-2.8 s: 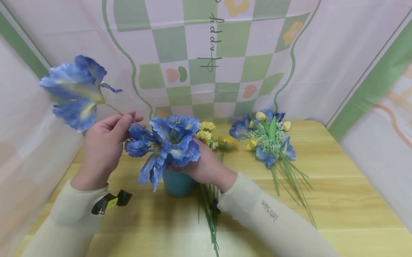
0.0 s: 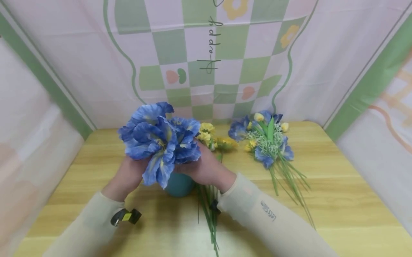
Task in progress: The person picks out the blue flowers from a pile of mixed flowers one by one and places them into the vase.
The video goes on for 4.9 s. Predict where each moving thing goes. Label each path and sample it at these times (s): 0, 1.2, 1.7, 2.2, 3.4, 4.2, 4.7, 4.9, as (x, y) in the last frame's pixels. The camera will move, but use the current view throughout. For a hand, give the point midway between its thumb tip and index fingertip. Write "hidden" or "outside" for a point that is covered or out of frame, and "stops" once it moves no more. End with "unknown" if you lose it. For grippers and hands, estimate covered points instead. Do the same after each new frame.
cream tulip: (269, 132) (269, 132) (288, 133) (293, 131) (305, 120) (242, 139) (215, 166) (214, 165)
baby's breath sprig: (270, 144) (270, 144) (285, 142) (293, 141) stops
yellow tulip: (251, 127) (251, 127) (269, 125) stops
blue iris flower: (272, 156) (272, 156) (279, 153) (288, 154) stops
blue iris flower: (268, 117) (268, 117) (284, 117) stops
left hand: (167, 143) (181, 161) (181, 161) (181, 161) stops
right hand: (178, 154) (276, 153) (297, 153) (314, 153) (323, 157) (255, 183) (230, 201) (229, 200)

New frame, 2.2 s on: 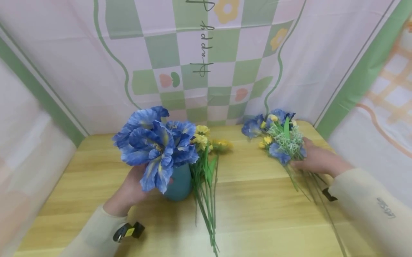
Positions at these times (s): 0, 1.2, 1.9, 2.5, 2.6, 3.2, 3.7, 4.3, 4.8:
cream tulip: (286, 131) (297, 119) (238, 140) (212, 168) stops
baby's breath sprig: (287, 140) (287, 141) (287, 141) (287, 141) (287, 141) (287, 141) (287, 141) (292, 135) (304, 112)
right hand: (307, 151) (316, 154) (252, 183) (228, 202) (227, 201) (270, 176) (312, 179) (315, 172) (311, 157)

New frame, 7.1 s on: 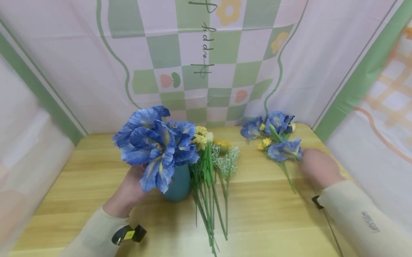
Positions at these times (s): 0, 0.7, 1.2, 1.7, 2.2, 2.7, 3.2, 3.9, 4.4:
yellow tulip: (276, 135) (283, 131) (298, 113) (287, 104) (242, 144) (221, 164) (224, 164) stops

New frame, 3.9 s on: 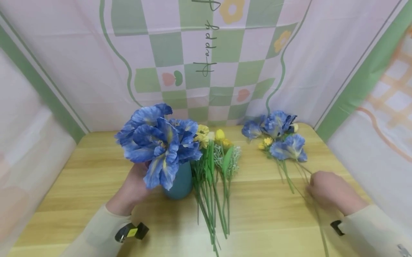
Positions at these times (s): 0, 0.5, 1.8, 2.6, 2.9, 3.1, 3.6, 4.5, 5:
blue iris flower: (288, 148) (292, 142) (283, 65) (140, 72) (122, 47) (15, 25) (10, 94) (18, 72) (10, 75)
left hand: (173, 159) (172, 160) (189, 218) (215, 206) (201, 205) (169, 196) (88, 122) (115, 116) (109, 120)
right hand: (318, 187) (318, 188) (252, 152) (199, 174) (204, 167) (208, 165) (181, 163) (193, 160) (182, 167)

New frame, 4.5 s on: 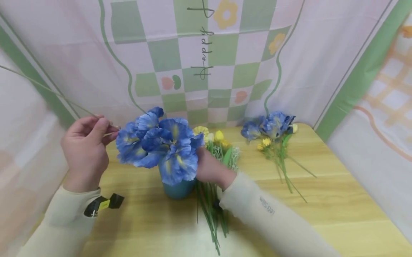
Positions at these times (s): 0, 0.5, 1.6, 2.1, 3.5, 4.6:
blue iris flower: (29, 80) (21, 82) (21, 89) (34, 77) (53, 123) (98, 123)
left hand: (116, 118) (111, 121) (131, 136) (127, 126) (139, 130) (147, 135)
right hand: (191, 160) (180, 165) (191, 153) (184, 153) (181, 154) (181, 155)

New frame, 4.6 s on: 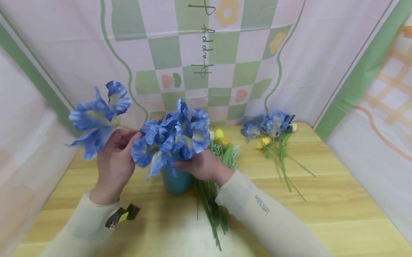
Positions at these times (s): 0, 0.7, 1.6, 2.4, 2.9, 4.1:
blue iris flower: (98, 120) (109, 145) stops
left hand: (148, 133) (171, 157) (175, 157) (176, 150) (175, 151) unknown
right hand: (182, 153) (185, 156) (247, 154) (288, 167) unknown

